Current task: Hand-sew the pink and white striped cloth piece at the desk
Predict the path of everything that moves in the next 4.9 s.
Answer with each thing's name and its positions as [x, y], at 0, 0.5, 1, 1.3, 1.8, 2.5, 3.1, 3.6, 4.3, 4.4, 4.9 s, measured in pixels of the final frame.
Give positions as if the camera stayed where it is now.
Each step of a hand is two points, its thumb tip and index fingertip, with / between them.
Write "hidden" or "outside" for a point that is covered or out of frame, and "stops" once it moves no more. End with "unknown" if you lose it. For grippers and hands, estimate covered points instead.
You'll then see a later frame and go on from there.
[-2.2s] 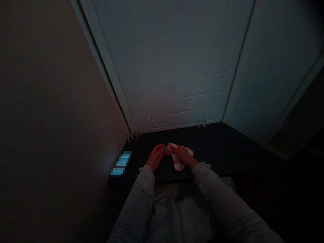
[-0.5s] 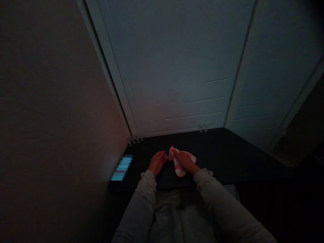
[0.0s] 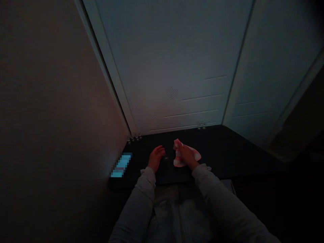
small metal clip: [166, 159] [167, 153] [165, 148] [169, 154] stops
left hand: [164, 152]/[162, 146] [170, 157]/[168, 151] [167, 153]/[168, 153] [170, 155]/[171, 156] [172, 158]/[171, 154] [171, 159]/[170, 153] [172, 160]/[171, 153] [173, 161]/[172, 154] [172, 159]/[171, 153] stops
right hand: [180, 144]/[176, 148] [179, 144]/[176, 147] [181, 143]/[176, 145] [174, 148]/[171, 150] [175, 148]/[174, 151] stops

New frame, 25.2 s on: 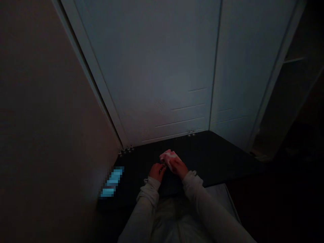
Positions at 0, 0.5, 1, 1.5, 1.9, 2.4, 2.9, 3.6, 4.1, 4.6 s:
pink and white striped cloth: hidden [166, 165] [168, 164] [167, 168] [168, 169] [168, 171] [169, 169] [168, 172] stops
small metal clip: [163, 164] [159, 169] [161, 172] hidden hidden hidden hidden hidden hidden hidden
left hand: [165, 169]/[166, 166] [164, 173]/[163, 167] [165, 176]/[164, 170] [166, 177]/[163, 170] [163, 170]/[163, 169] [162, 171]/[163, 169] [161, 172]/[163, 168] [162, 171]/[164, 168] [163, 175]/[162, 168] [162, 175]/[161, 167]

